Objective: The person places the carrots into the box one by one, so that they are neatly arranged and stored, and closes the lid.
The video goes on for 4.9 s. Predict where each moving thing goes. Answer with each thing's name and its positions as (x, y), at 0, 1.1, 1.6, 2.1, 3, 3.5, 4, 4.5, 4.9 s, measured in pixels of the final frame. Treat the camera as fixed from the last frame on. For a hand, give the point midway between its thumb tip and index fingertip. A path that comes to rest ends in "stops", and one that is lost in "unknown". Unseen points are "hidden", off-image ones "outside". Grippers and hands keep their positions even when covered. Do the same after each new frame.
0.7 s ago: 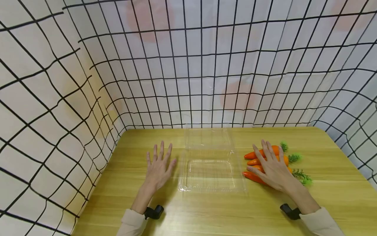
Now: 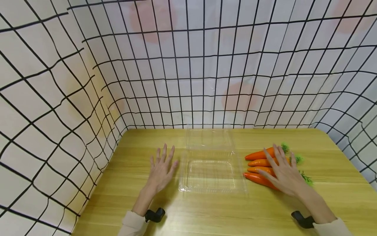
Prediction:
glossy red-orange carrot: (264, 180) (264, 180) (264, 180) (265, 179) (266, 178) (261, 165) (244, 161) (232, 157) (226, 156)
left hand: (178, 154) (187, 160) (187, 160) unknown
right hand: (264, 158) (278, 168) (275, 177) unknown

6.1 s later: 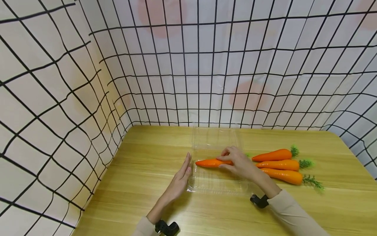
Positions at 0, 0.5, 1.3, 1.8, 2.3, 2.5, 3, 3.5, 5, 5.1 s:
right hand: (220, 162) (219, 164) (218, 164) (220, 160) (239, 156) (245, 156) (260, 159) (272, 164) (282, 172) (282, 172)

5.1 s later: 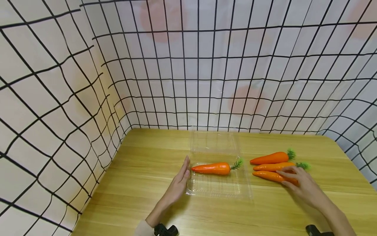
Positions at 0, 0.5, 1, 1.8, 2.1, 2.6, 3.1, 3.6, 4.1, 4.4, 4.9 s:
light orange carrot: (277, 177) (277, 178) (273, 171) (259, 165) (251, 168) (240, 170) (235, 170) (228, 174) (222, 174) (219, 174) (213, 175)
right hand: (279, 175) (279, 177) (279, 173) (265, 168) (257, 169) (246, 170) (240, 171) (230, 173) (224, 174) (222, 173) (217, 173)

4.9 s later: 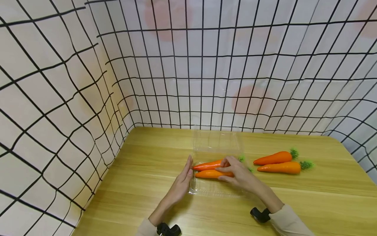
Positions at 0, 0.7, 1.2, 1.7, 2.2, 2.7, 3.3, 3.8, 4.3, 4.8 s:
right hand: (219, 173) (217, 174) (220, 170) (246, 161) (269, 164) (283, 169) (286, 168) (283, 170) (282, 171) (280, 168)

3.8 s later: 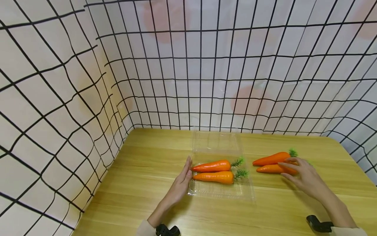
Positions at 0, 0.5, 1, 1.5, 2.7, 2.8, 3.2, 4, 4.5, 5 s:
light orange carrot: (278, 168) (278, 169) (277, 169) (277, 170) (269, 164) (266, 164) (253, 166) (234, 177) (226, 180) (224, 182)
right hand: (282, 170) (281, 172) (279, 169) (280, 170) (274, 166) (271, 166) (259, 168) (239, 177) (230, 181) (226, 182)

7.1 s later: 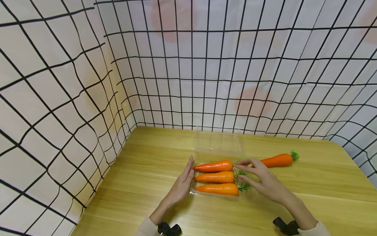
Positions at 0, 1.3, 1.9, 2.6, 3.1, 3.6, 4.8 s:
dark orange short-leaved carrot: (276, 161) (276, 161) (274, 161) (275, 166) (278, 163) (271, 159) (234, 168)
right hand: (239, 171) (273, 159) (274, 159) (277, 164) (280, 163) (273, 161) (237, 166)

